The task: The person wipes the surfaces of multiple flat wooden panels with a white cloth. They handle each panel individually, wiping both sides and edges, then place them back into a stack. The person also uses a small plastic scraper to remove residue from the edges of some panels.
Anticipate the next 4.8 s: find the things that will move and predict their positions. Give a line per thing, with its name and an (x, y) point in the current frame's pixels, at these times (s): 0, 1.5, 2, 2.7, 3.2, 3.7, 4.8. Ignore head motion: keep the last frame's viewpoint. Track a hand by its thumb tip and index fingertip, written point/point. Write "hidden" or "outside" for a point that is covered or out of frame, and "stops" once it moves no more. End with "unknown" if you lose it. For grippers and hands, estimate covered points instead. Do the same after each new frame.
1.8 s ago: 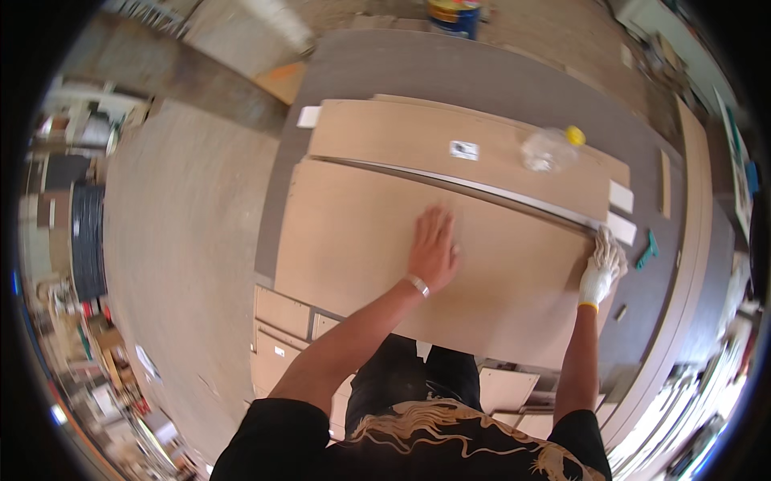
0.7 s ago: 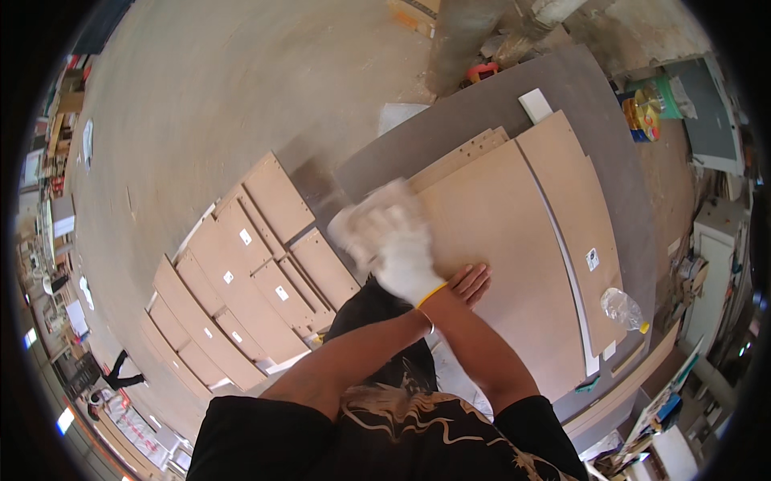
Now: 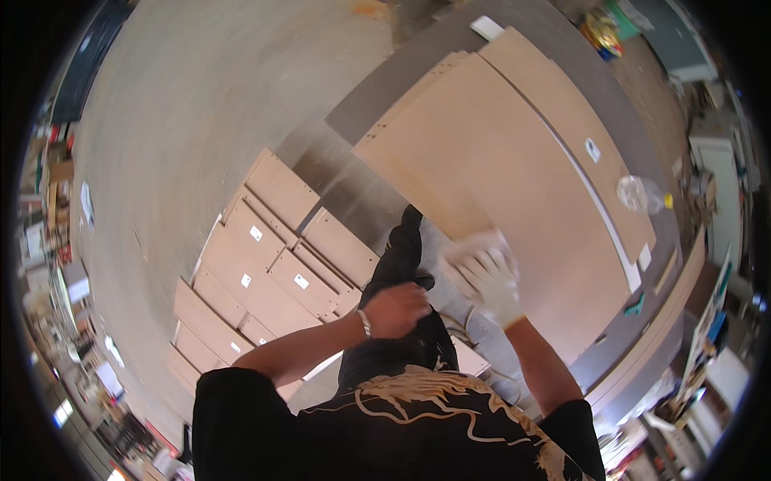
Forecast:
white wiping cloth: (477, 260) (495, 272) (549, 324) (560, 332) (639, 278) (626, 281) (626, 281)
small metal scraper blade: (601, 340) (601, 340) (601, 340) (601, 340) (601, 340) (599, 334) (542, 358)
left hand: (412, 318)/(427, 308) (541, 235)/(559, 228) (549, 257)/(570, 246) (546, 260)/(570, 249) (579, 272)/(599, 260) (584, 289)/(605, 289) (603, 310)/(613, 308)
right hand: (470, 291)/(461, 267) (484, 293)/(507, 281) (543, 327)/(559, 324) (563, 326)/(575, 325) (634, 290)/(644, 294) (601, 335)/(595, 339) (542, 364)/(545, 358)

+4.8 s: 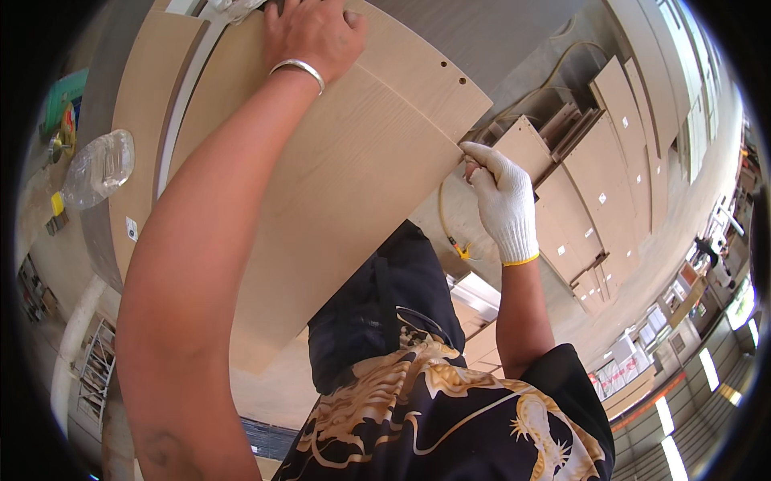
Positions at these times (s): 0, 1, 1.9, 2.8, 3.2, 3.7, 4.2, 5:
small metal scraper blade: (465, 158) (484, 138) (473, 154) (479, 160) (472, 159) (474, 153) (476, 166) (456, 180)
right hand: (475, 168)/(468, 148) (495, 153)/(482, 137) (478, 153)/(477, 161) (484, 163)/(479, 164) (474, 158)/(470, 162) (476, 157)/(478, 166) (483, 171)/(471, 171) (462, 176)/(456, 174)

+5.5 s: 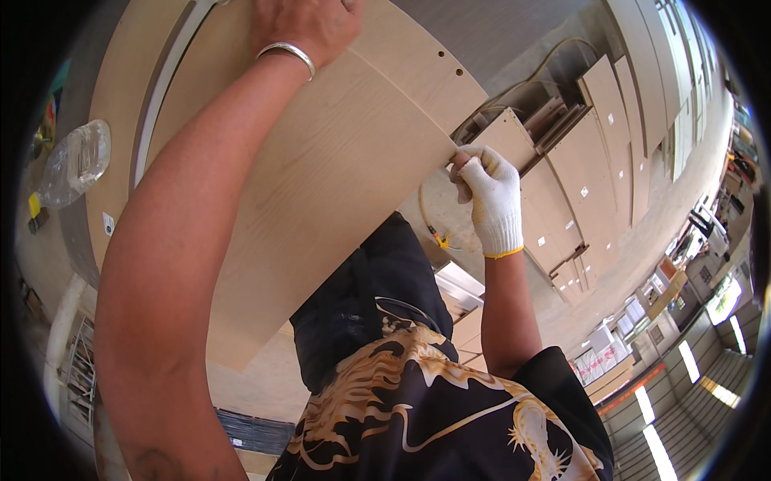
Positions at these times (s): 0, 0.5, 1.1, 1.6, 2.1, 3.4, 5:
left hand: outside outside (355, 3)/outside (340, 2)/outside (340, 2)/outside (349, 0)/outside (358, 1)/outside
right hand: (461, 155)/(452, 158) (467, 156)/(460, 162) (469, 155)/(464, 167) (462, 160)/(453, 160) (462, 156)/(455, 160) (469, 158)/(461, 162) (475, 159)/(467, 166)

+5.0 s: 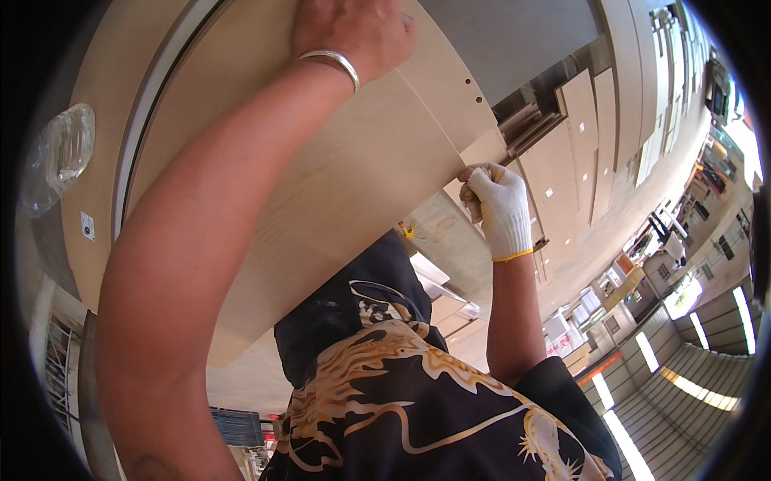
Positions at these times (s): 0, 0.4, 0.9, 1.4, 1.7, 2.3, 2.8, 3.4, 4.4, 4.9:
small metal scraper blade: (464, 176) (464, 174) (457, 177) (456, 174) (453, 171) (442, 166) (435, 168) (436, 168) (435, 174) (443, 172)
left hand: (395, 10)/outside (399, 10)/outside (391, 9)/outside (387, 9)/outside (376, 7)/outside outside outside outside outside outside
right hand: (472, 173)/(462, 178) (467, 168)/(463, 177) (466, 172)/(458, 174) (466, 169)/(458, 175) (471, 164)/(459, 170) (455, 156)/(449, 163) (449, 154)/(438, 161) (445, 158)/(435, 164) (447, 164)/(444, 155) (458, 161)/(453, 154)

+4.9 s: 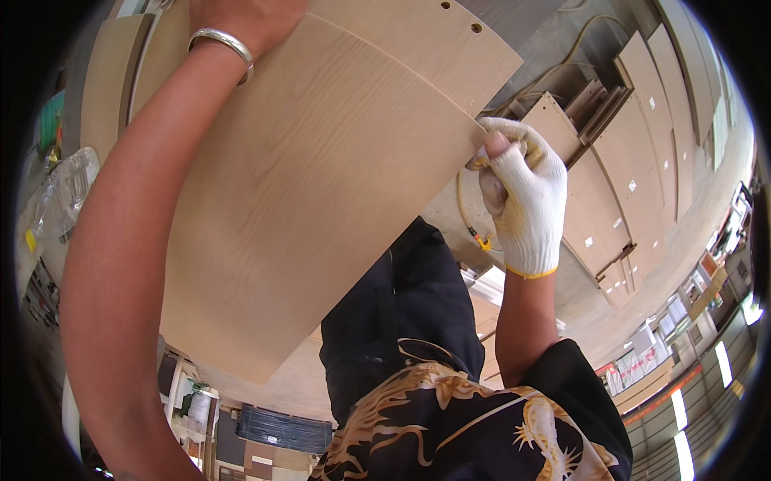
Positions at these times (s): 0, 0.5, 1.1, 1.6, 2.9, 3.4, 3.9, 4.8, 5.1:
white wiping cloth: outside outside outside outside outside hidden (304, 286) (425, 140) (310, 257)
left hand: outside outside outside outside outside (332, 71)/(341, 19) (227, 252)/(191, 240) unknown

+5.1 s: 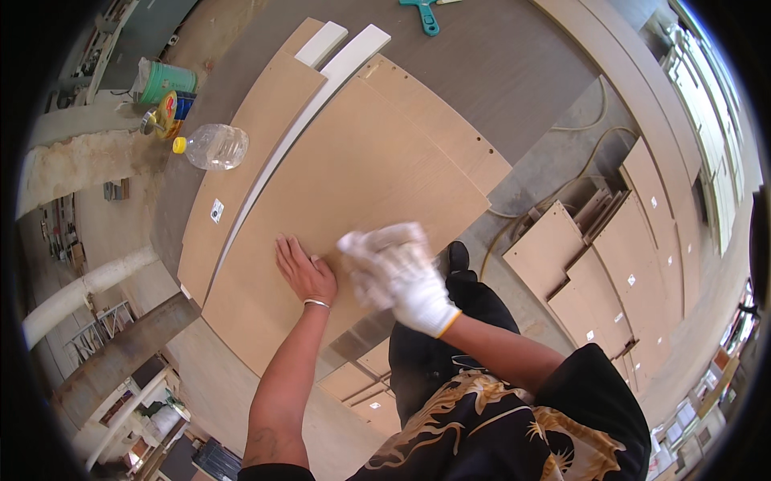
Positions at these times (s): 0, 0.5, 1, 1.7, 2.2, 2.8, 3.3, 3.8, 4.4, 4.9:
white wiping cloth: (381, 261) (374, 120) (428, 237) (433, 204) (300, 365) (285, 385) (197, 304) (232, 353) stops
left hand: (312, 256)/(290, 235) (312, 256)/(289, 235) (325, 249)/(302, 230) (357, 317)/(326, 307) (408, 334)/(380, 313) (350, 314)/(332, 297) (315, 351)/(291, 344) (294, 367)/(284, 376) (284, 362)/(271, 367) (279, 359)/(287, 358)
right hand: (392, 277)/(377, 246) (383, 149)/(381, 127) (442, 255)/(436, 229) (440, 214)/(430, 192) (313, 360)/(301, 366) (298, 383)/(287, 384) (229, 312)/(221, 304) (276, 370)/(273, 369) (271, 368)/(271, 366) (270, 369)/(268, 363)

